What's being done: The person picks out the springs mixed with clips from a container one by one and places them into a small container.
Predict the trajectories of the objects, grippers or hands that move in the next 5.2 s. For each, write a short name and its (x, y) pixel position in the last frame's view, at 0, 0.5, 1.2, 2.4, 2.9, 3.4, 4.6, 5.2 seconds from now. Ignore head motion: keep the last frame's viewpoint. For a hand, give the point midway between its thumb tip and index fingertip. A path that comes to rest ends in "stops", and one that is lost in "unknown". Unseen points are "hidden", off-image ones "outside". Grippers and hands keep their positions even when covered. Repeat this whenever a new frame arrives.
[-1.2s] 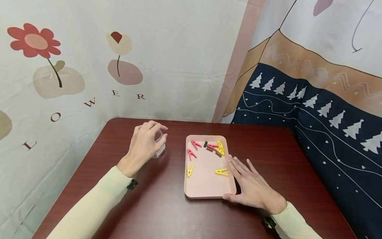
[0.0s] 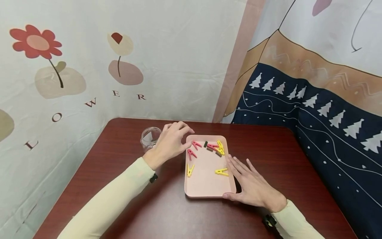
dark green spring: (205, 144) (205, 144) (205, 144) hidden hidden (206, 143) (195, 139) (179, 135)
left hand: (187, 137) (197, 141) (202, 144) (201, 145) (200, 146) (201, 146) (189, 141) (173, 136)

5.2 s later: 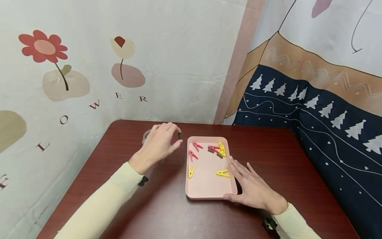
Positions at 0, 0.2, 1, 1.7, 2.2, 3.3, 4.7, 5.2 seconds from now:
dark green spring: (180, 136) (172, 135) (155, 135) hidden hidden hidden hidden hidden
left hand: (174, 137) (167, 136) (149, 135) (150, 135) (150, 135) (160, 135) (198, 141) (205, 146)

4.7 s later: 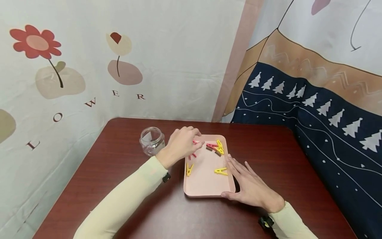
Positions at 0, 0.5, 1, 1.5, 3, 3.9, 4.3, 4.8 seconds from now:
brown spring: (209, 149) hidden hidden hidden hidden (194, 138) (182, 133) (166, 130)
left hand: (196, 140) (203, 144) (204, 147) (205, 147) (201, 146) (190, 140) (177, 134) (161, 131)

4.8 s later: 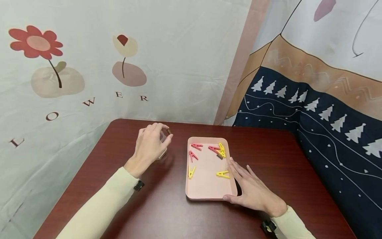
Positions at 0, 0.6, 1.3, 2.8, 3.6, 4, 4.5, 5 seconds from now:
brown spring: (169, 131) (156, 133) hidden hidden hidden hidden hidden hidden
left hand: (164, 133) (151, 134) (149, 134) (154, 137) (179, 141) (190, 145) (204, 146) (212, 150)

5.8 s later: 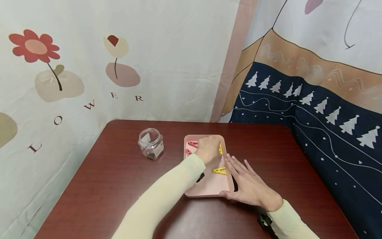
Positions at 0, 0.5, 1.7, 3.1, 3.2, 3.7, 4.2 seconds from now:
brown spring: hidden hidden (214, 146) (151, 130) (150, 131) (144, 134) hidden
left hand: (214, 152) (212, 152) (210, 150) (151, 131) (148, 133) (141, 135) (139, 137)

